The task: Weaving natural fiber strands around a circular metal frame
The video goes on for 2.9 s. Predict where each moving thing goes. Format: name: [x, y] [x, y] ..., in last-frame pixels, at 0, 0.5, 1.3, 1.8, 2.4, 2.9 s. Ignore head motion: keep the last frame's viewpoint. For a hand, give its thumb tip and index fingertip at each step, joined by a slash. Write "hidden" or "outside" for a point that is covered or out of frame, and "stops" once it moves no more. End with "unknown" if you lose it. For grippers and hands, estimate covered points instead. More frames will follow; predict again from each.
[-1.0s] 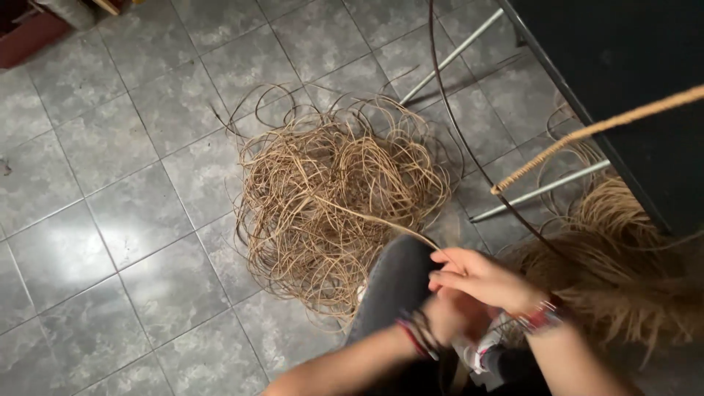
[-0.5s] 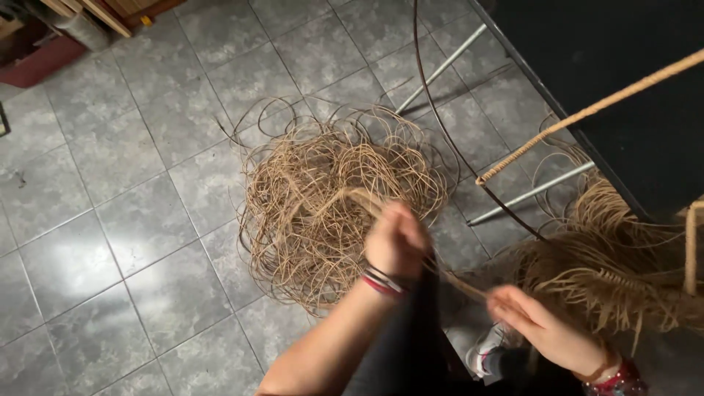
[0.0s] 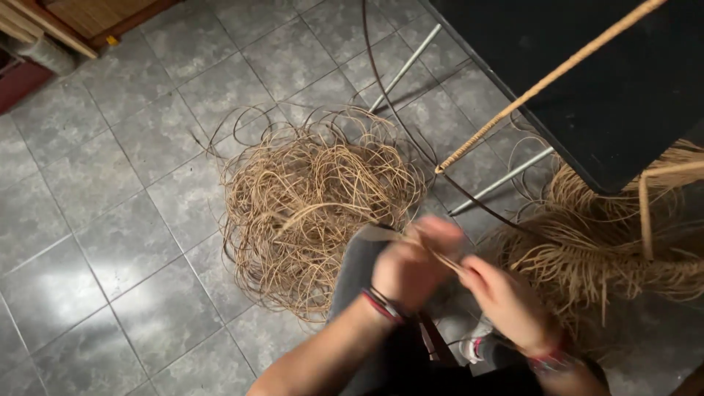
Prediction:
small bunch of tan fiber strands: [405, 236] [409, 231] [477, 229] [507, 250] [518, 246] [478, 234]
left hand: [432, 255]/[445, 235] [437, 239]/[450, 249] [444, 257]/[448, 254] [473, 269]/[529, 321] [517, 332]/[512, 330] [483, 285]/[493, 292]
right hand: [466, 272]/[460, 270] [452, 304]/[450, 289] [498, 284]/[482, 287] [523, 306]/[514, 324] [529, 302]/[504, 281] [542, 316]/[509, 302]

